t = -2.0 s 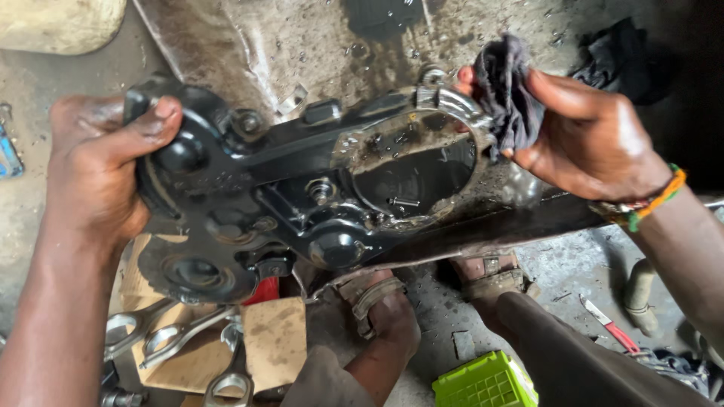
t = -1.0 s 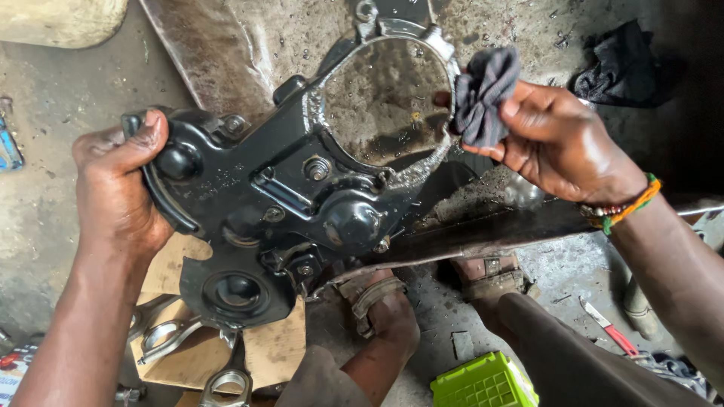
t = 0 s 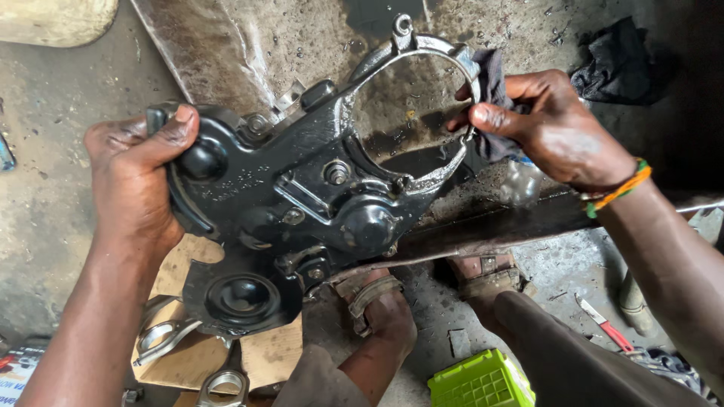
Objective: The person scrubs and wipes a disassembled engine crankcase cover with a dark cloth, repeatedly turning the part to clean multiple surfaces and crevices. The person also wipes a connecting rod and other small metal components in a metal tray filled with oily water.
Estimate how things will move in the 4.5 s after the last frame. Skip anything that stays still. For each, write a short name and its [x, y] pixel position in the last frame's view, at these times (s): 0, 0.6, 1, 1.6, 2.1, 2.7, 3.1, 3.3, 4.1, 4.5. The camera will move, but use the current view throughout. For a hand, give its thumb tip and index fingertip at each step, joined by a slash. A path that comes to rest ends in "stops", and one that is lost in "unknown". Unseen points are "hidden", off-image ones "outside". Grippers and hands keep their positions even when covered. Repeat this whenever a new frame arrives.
black metal crankcase cover: [315, 181] [316, 172] [308, 185] [302, 189] [337, 188] [332, 181] [327, 179] [328, 181] [346, 184] [362, 194]
dark grey cleaning cloth: [493, 102] [503, 90] [495, 79] [493, 100] [514, 73] [505, 58] [518, 45] [560, 39] [519, 54] [477, 33]
left hand: [192, 118]/[191, 124] [188, 104]/[191, 112] [178, 124]/[185, 138] [169, 121]/[171, 131] [207, 128]/[213, 131] [222, 114]/[222, 132] [204, 110]/[208, 121] [204, 113]/[208, 128] [252, 125]/[243, 151] [308, 149]/[305, 179]
right hand: [471, 113]/[460, 115] [541, 35]/[490, 66] [493, 101]/[481, 80] [496, 117]/[480, 117] [521, 52]/[503, 86] outside/[497, 19] [533, 43]/[520, 35] [576, 12]/[575, 17] [498, 33]/[501, 44] [502, 73]/[471, 57]

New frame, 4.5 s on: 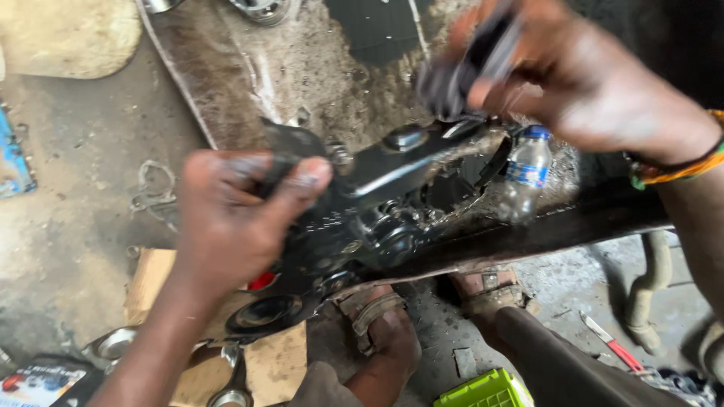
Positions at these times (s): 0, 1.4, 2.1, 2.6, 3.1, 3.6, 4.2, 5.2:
black metal crankcase cover: [364, 209] [391, 203] [386, 195] [381, 198] [377, 193] [374, 194] [373, 191] [366, 186]
dark grey cleaning cloth: [466, 66] [476, 156] [481, 117] [472, 123] [489, 125] [457, 138] [473, 121] [464, 101]
left hand: [315, 168]/[312, 196] [375, 215]/[346, 242] [355, 193]/[321, 235] [360, 193]/[324, 232] [352, 182]/[310, 227] [356, 188]/[334, 200] [354, 179]/[313, 228] [342, 174]/[324, 216]
right hand: [489, 100]/[462, 86] [479, 187]/[474, 177] [483, 133]/[484, 143] [477, 135]/[471, 131] [511, 120]/[510, 128] [453, 161]/[452, 149] [483, 75]/[477, 110] [459, 101]/[458, 105]

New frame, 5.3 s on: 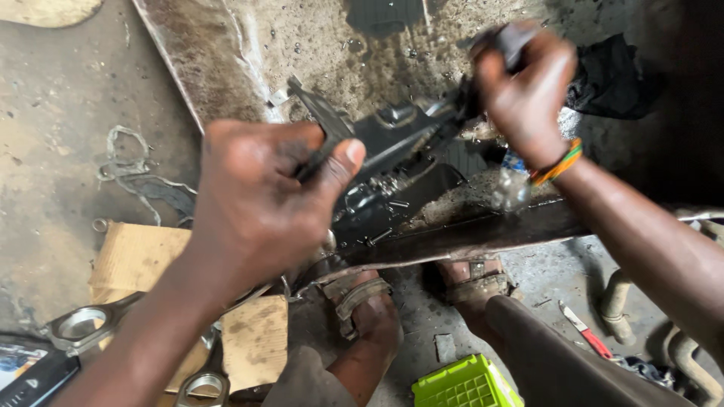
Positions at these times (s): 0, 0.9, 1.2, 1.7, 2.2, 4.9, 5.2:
black metal crankcase cover: [379, 161] [410, 188] [421, 186] [406, 180] [445, 112] [375, 110] [384, 112]
dark grey cleaning cloth: [498, 51] [471, 131] [457, 157] [444, 151] [591, 66] hidden hidden
left hand: [357, 142]/[321, 195] [399, 232]/[374, 245] [407, 234]/[384, 245] [409, 210]/[382, 228] [360, 238]/[370, 200] [308, 153]/[276, 116] [319, 137]/[277, 82]
right hand: [489, 41]/[484, 47] [482, 203]/[455, 162] [473, 183]/[461, 158] [441, 161]/[437, 140] [562, 148]/[538, 133] unknown

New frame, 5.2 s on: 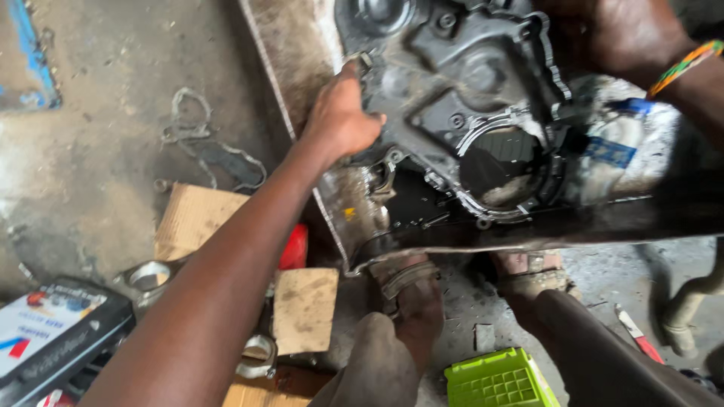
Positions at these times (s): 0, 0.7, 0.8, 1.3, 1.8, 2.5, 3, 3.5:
black metal crankcase cover: [452, 96] [453, 101] [454, 99] [458, 93] [363, 84] [404, 102] [430, 74] [430, 90]
dark grey cleaning cloth: hidden [530, 9] [530, 10] hidden hidden [545, 40] [472, 101] [418, 146]
left hand: [383, 118]/[346, 60] [365, 81]/[323, 45] [372, 69]/[312, 28] outside/[382, 11] outside outside/[327, 16] outside/[392, 5] outside/[360, 46]
right hand: [565, 35]/[544, 7] [567, 52]/[560, 29] [570, 51]/[561, 28] [582, 4]/outside [501, 6]/outside [532, 34]/outside [423, 142]/[416, 133] [457, 151]/[439, 150]

